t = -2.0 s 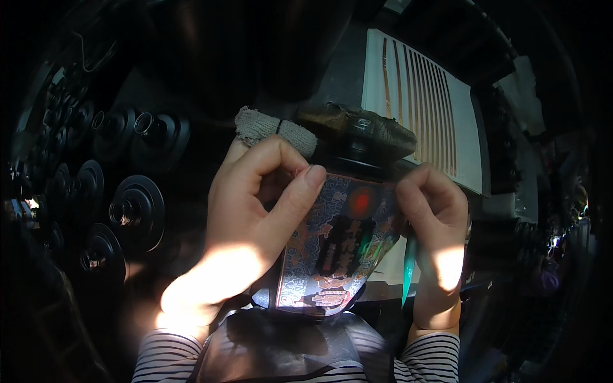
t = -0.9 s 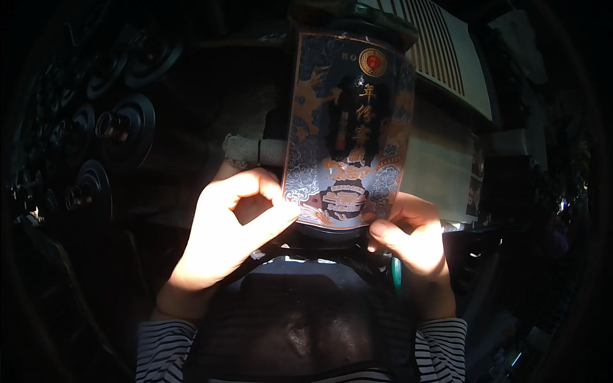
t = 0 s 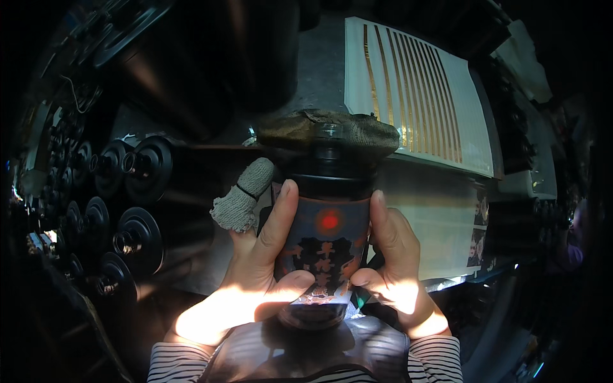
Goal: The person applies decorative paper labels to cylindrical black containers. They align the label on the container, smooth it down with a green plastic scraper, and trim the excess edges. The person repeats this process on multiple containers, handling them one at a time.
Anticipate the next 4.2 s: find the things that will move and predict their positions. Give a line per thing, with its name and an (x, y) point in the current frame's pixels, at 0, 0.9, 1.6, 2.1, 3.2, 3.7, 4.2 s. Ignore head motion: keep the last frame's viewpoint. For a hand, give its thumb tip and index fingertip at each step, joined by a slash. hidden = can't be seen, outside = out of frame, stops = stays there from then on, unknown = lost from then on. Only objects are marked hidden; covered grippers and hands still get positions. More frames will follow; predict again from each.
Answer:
black cylindrical bottle: (323, 244) (319, 238) (322, 247) (336, 245) (292, 239) (319, 204) (319, 117)
ornate decorative label: (324, 254) (322, 244) (330, 245) (345, 243) (327, 243) (333, 204) (325, 122)
green plastic scraper: (362, 295) (375, 308) (379, 309) (419, 286) (305, 224) (318, 311) (382, 16)
left hand: (316, 282)/(292, 187) (279, 307)/(265, 186) (290, 309)/(277, 179) (298, 306)/(286, 225) (240, 278)/(243, 235) (302, 284)/(259, 212) (325, 204)/(269, 126)
right hand: (338, 286)/(364, 195) (346, 307)/(362, 200) (360, 311)/(389, 186) (424, 255)/(404, 179) (328, 284)/(299, 263) (342, 262)/(322, 247) (367, 87)/(363, 56)

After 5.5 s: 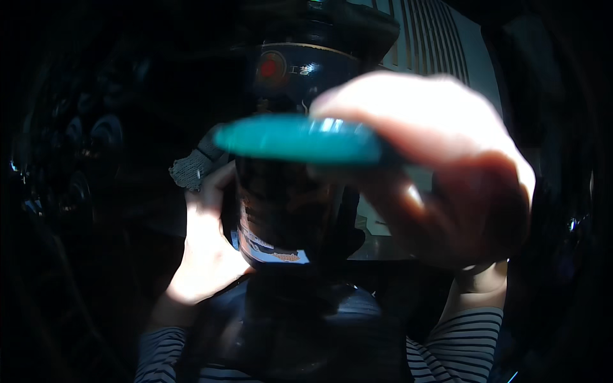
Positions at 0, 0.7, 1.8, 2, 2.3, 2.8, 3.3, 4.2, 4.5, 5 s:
black cylindrical bottle: (292, 177) (295, 154) (310, 160) (309, 160) (303, 153) (304, 147) (311, 164) stops
ornate decorative label: (287, 182) (292, 159) (313, 169) (313, 167) (344, 148) (339, 162) (320, 174) stops
green plastic scraper: (306, 140) (375, 126) (426, 54) (416, 35) (310, 261) (286, 327) (471, 153) (472, 298) (458, 203) (441, 130)
gold trim strip: (470, 128) (470, 128) (470, 128) (470, 128) (470, 128) (470, 128) (462, 51) (398, 248) (341, 99) (330, 59)
left hand: (274, 248)/(242, 175) (284, 237)/(254, 175) (279, 248)/(263, 174) (274, 241)/(256, 173) (270, 247)/(247, 177) (283, 277)/(226, 163) (291, 284)/(231, 176) (352, 277)/(352, 243) (271, 104)/(271, 99) (279, 56)/(260, 64)
right hand: (306, 320)/(286, 324) (393, 182)/(391, 159) (404, 77)/(429, 46) (406, 64)/(430, 34) (361, 245)/(356, 238) (344, 308)/(333, 303) (467, 123)/(477, 108) (425, 261)/(429, 238) (404, 106)/(407, 104) (380, 73)/(395, 73)

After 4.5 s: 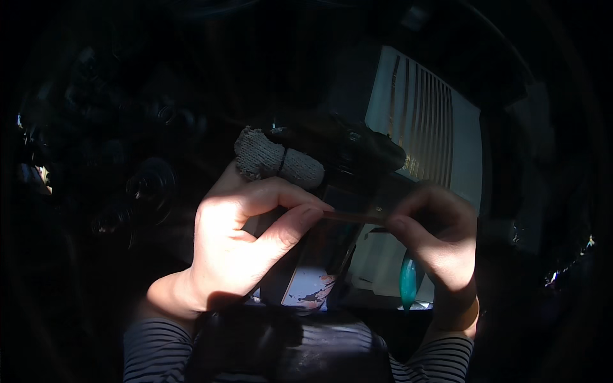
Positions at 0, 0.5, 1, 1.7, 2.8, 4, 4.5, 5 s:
black cylindrical bottle: (314, 244) (314, 244) (314, 244) (358, 240) (341, 183) (336, 192) (355, 229) (329, 229)
ornate decorative label: (321, 259) (321, 259) (321, 259) hidden hidden (317, 194) (355, 234) hidden
green plastic scraper: (408, 281) (407, 241) (403, 242) (404, 249) (406, 239) (420, 247) stops
gold trim strip: (354, 217) (345, 170) (333, 170) (307, 159) (322, 161) (341, 165) (382, 169) (337, 158)
left hand: (316, 217)/(314, 210) (321, 175)/(306, 173) (313, 157)/(306, 126) (318, 221)/(341, 179) (341, 237)/(361, 207) (362, 267)/(384, 217) (345, 263)/(353, 189) (378, 257)/(389, 182)
right hand: (389, 225)/(392, 219) (381, 196)/(390, 193) (378, 192)/(396, 194) (380, 192)/(402, 194) (393, 176)/(392, 196) (407, 188)/(399, 195) (403, 207)/(407, 207) (402, 201)/(401, 198)

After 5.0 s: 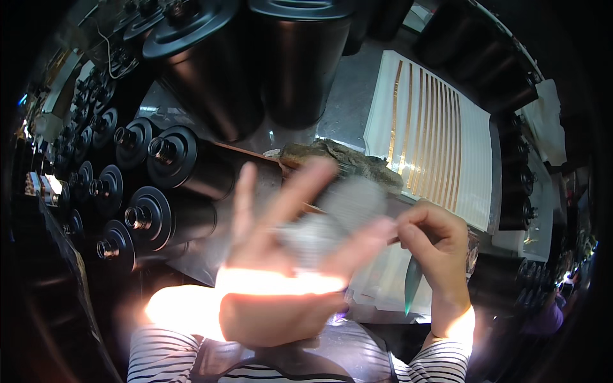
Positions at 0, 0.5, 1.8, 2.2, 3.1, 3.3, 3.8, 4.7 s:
black cylindrical bottle: (321, 259) (338, 271) (324, 228) (315, 261) (317, 260) (319, 260) (309, 237) (317, 269)
green plastic scraper: (412, 282) (418, 283) (410, 273) (400, 288) (388, 288) (387, 287) (397, 288) (354, 320)
gold trim strip: (314, 209) (361, 231) (324, 209) (334, 219) (333, 217) (335, 221) (321, 220) (333, 218)
left hand: (361, 301)/(377, 224) (326, 306)/(341, 242) (370, 282)/(399, 241) (290, 263)/(294, 196) (332, 292)/(284, 187) (310, 280)/(290, 201) (326, 256)/(369, 242) (309, 229)/(326, 190)
right hand: (397, 231)/(398, 227) (404, 234)/(404, 235) (405, 210)/(394, 218) (385, 236)/(392, 232) (375, 228)/(380, 227) (372, 228)/(376, 226) (390, 227)/(380, 228) (367, 270)/(372, 236)

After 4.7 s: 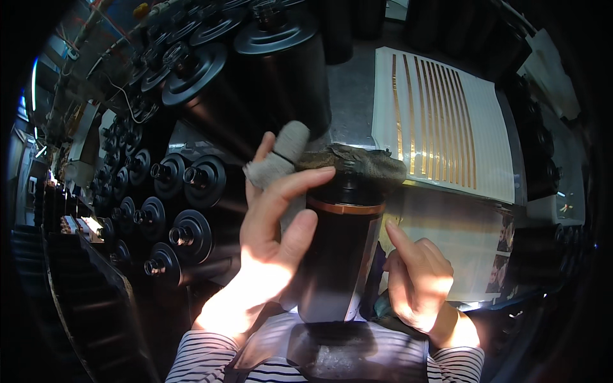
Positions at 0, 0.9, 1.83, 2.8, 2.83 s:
black cylindrical bottle: (337, 257) (338, 250) (333, 256) (324, 260) (323, 260)
gold trim strip: (345, 209) (353, 212) (361, 213) stops
left hand: (325, 222)/(333, 185) (342, 215)/(329, 201) (353, 225)/(347, 202) (340, 209)/(344, 196) (341, 207)/(345, 196)

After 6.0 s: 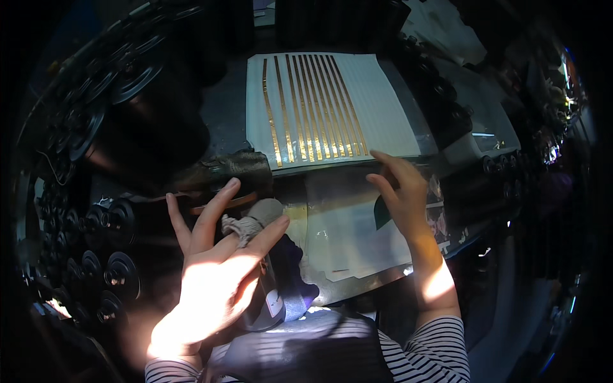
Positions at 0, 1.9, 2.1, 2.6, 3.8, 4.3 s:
black cylindrical bottle: (251, 282) (247, 254) (247, 254) (248, 251) (269, 226) (260, 240)
ornate decorative label: (271, 287) (283, 246) (283, 246) (287, 250) (312, 219) (290, 232)
green plastic scraper: (382, 212) (318, 342) (317, 342) (322, 333) (326, 315) (326, 332)
gold trim strip: (232, 203) (219, 181) (219, 181) (216, 181) (227, 171) (223, 188)
gold trim strip: (351, 103) (300, 307) (303, 303) (311, 298) (323, 271) (293, 292)
left hand: (252, 253)/(285, 223) (247, 320)/(238, 318) (242, 315)/(221, 272) (251, 311)/(221, 262) (258, 301)/(256, 281) (249, 316)/(245, 299)
right hand: (370, 176)/(376, 157) (292, 312)/(300, 309) (296, 312)/(305, 306) (300, 302)/(304, 298) (305, 283)/(310, 279) (296, 303)/(304, 299)

